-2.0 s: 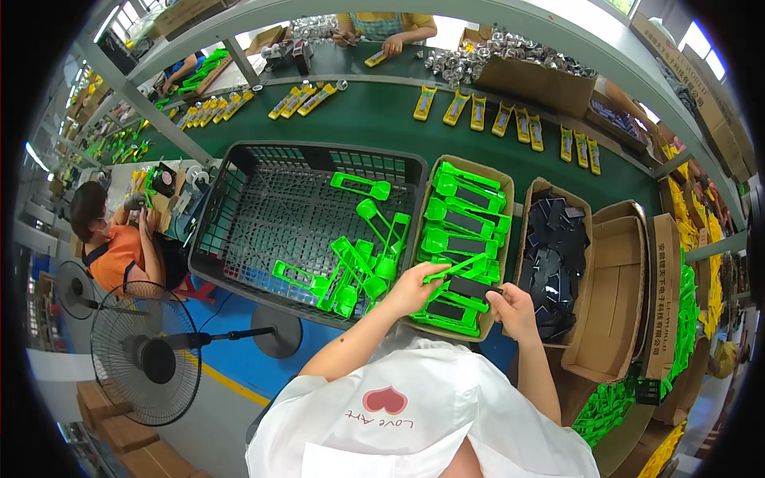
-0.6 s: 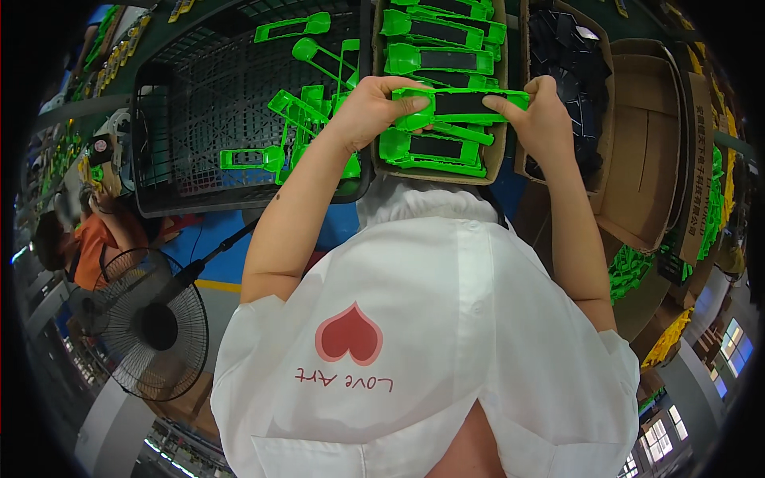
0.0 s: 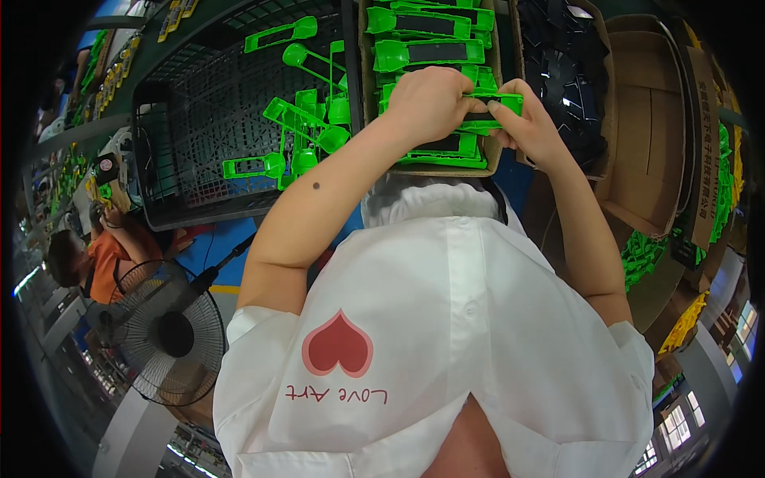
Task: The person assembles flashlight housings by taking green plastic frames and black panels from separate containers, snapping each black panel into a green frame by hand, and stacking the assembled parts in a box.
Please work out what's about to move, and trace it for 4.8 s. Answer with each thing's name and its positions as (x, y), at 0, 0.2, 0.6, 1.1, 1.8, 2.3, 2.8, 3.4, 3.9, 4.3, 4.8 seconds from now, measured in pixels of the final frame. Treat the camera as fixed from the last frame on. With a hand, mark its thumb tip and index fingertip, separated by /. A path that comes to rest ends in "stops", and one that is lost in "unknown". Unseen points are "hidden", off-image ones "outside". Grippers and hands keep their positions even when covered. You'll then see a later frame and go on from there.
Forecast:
green plastic frame: (464, 109) (465, 107) (448, 84) (439, 53) (432, 54) stops
black rectangular panel: (478, 115) (484, 104) (470, 80) (451, 52) stops
green plastic frame: (281, 33) (281, 33) (281, 33) (281, 33) (283, 39) (302, 23) (427, 42) (451, 52) (456, 73) (491, 86) (478, 79)
black rectangular panel: hidden hidden hidden hidden (590, 88) (509, 65) (454, 72) (459, 73) (462, 72) (450, 78) (445, 74)
left hand: (480, 110)/(456, 102) (480, 105)/(461, 97) (462, 102)/(446, 77) (427, 84)/(422, 66) (291, 38)/(297, 29) (297, 63)/(309, 58) (397, 76)/(417, 66) (417, 103)/(427, 70) (397, 117)/(419, 88) (421, 129)/(446, 100) (414, 125)/(431, 95)
right hand: (487, 106)/(496, 100) (486, 113)/(495, 94) (523, 94)/(529, 79) (590, 94)/(604, 83) (572, 83)/(570, 91) (528, 66)/(524, 57) (507, 87)/(488, 82) (494, 87)/(488, 99) (501, 90)/(495, 104) (490, 97)/(477, 97) (488, 90)/(476, 98)

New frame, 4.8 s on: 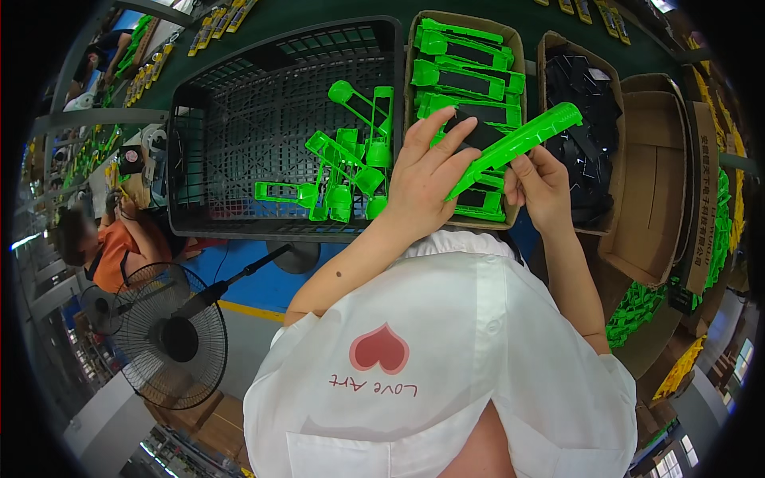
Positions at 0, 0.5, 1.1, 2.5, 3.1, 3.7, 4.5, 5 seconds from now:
green plastic frame: (514, 147) (498, 130) (436, 110) (490, 157) (486, 165) (472, 132) stops
black rectangular panel: (482, 135) (474, 130) (512, 139) (495, 155) (498, 166) hidden hidden (481, 134)
left hand: (451, 177)/(470, 154) (449, 171)/(461, 148) (423, 117)/(424, 106) (472, 158)/(463, 151) (502, 167)/(487, 159) (587, 149)/(611, 40) unknown
right hand: (516, 153)/(505, 158) (499, 146)/(492, 155) (542, 143)/(540, 159) (517, 155)/(530, 163) (494, 185)/(517, 155) (566, 202)/(563, 200) (679, 463)/(671, 465) unknown

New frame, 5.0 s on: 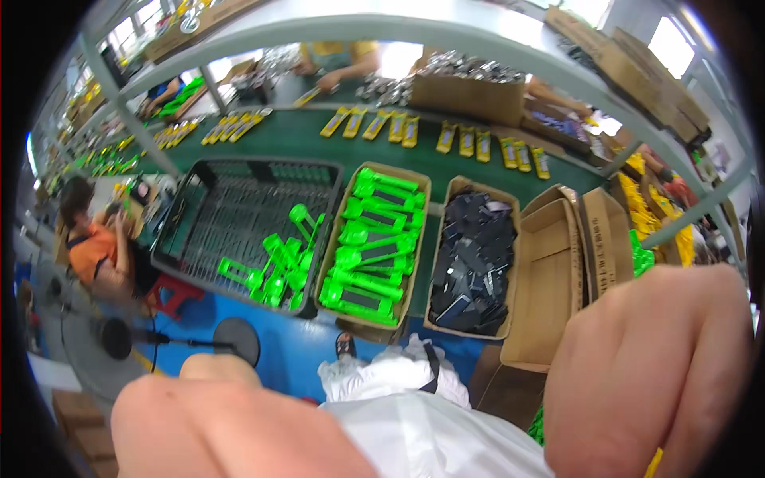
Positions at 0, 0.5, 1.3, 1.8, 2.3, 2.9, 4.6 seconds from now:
green plastic frame: hidden hidden hidden hidden (281, 262) (264, 226) (366, 222)
black rectangular panel: hidden hidden hidden hidden (460, 252) (427, 254) (378, 250)

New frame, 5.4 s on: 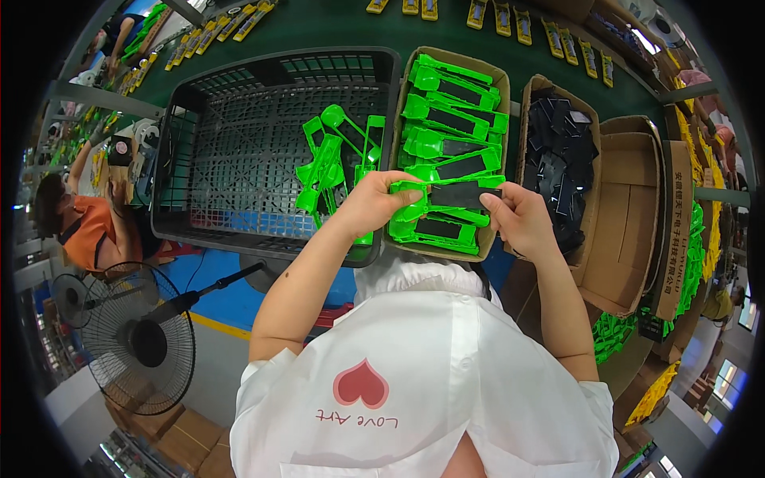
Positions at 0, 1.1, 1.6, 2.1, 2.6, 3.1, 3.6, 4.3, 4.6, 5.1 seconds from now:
green plastic frame: (440, 195) (445, 205) (452, 214) (470, 208) (456, 222) (452, 222) (453, 233) (449, 237) (447, 230) (448, 241)
black rectangular panel: (464, 195) (461, 203) (462, 213) (470, 213) (469, 219) (469, 226) (469, 233) (467, 236) (470, 233) (467, 246)
left hand: (420, 198)/(422, 189) (421, 203)/(424, 197) (431, 214)/(436, 204) (449, 216)/(442, 206) (460, 233)/(449, 224) (456, 232)/(442, 223) (466, 239)/(452, 225) (476, 239)/(451, 229) (468, 238)/(450, 230) (464, 247)/(450, 241)
right hand: (483, 199)/(490, 212) (480, 204)/(497, 220) (484, 212)/(511, 207) (489, 216)/(505, 223) (470, 234)/(480, 224) (467, 229)/(476, 212) (492, 186)/(470, 203) (485, 194)/(470, 207) (486, 194)/(475, 206) (492, 187)/(494, 176)

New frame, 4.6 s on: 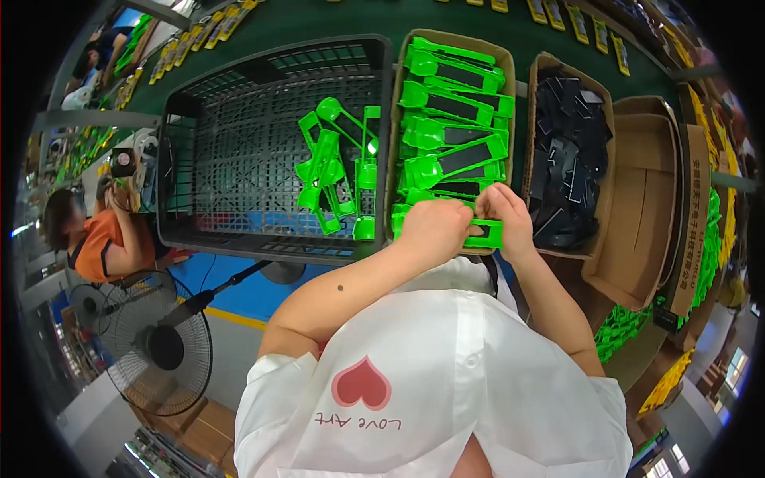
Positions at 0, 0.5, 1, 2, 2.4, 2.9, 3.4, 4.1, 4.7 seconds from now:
green plastic frame: (457, 161) (458, 167) (451, 178) (459, 180) stops
black rectangular panel: (465, 158) (465, 164) (458, 177) (467, 181) stops
green plastic frame: (452, 228) (455, 237) (453, 229) (461, 232) (458, 233) (465, 236) (458, 218) (462, 222) (452, 207)
left hand: (474, 235)/(456, 227) (472, 243)/(458, 237) (467, 236)/(450, 231) (481, 237)/(467, 225) (484, 238)/(469, 227) (491, 241)/(465, 232) (471, 225)/(458, 219) (479, 227)/(466, 215) (453, 218)/(466, 174)
right hand: (491, 189)/(481, 202) (498, 180)/(500, 169) (489, 163)/(489, 156) (489, 201)/(473, 204) (494, 198)/(478, 203) (503, 195)/(488, 200) (505, 184)/(502, 184) (495, 194)/(490, 184) (535, 227)/(556, 227)

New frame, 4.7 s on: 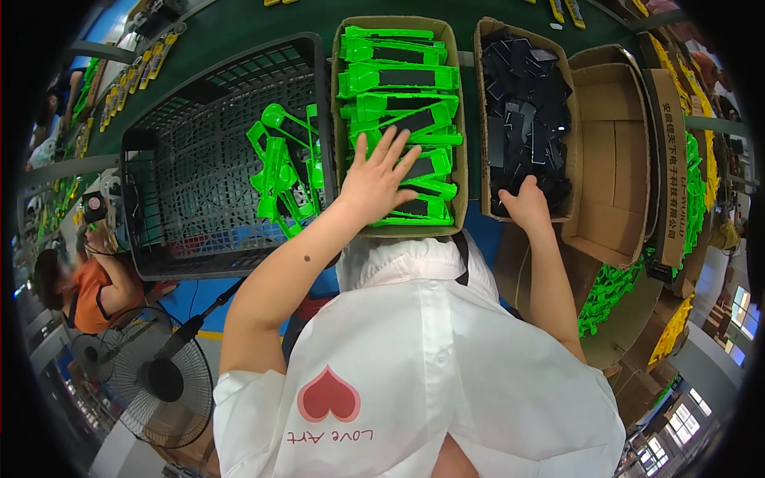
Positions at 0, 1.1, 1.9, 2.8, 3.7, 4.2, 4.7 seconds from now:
green plastic frame: (409, 186) (408, 185) (396, 196) stops
green plastic frame: hidden hidden hidden (297, 183) (254, 168) (325, 191) (355, 164)
black rectangular panel: hidden hidden hidden (495, 155) (441, 152) (417, 165) (432, 161)
left hand: (412, 197)/(417, 150) (418, 214)/(429, 170) (307, 209)/(281, 172) (320, 210)/(317, 194) (202, 149)/(202, 146) (297, 183)/(290, 172) (326, 183)/(328, 175)
right hand: (503, 192)/(525, 189) (507, 190)/(519, 187) (509, 188)/(519, 189) (493, 154)/(483, 160) (457, 166)/(461, 165) (438, 160)/(443, 169) (458, 164)/(458, 167)

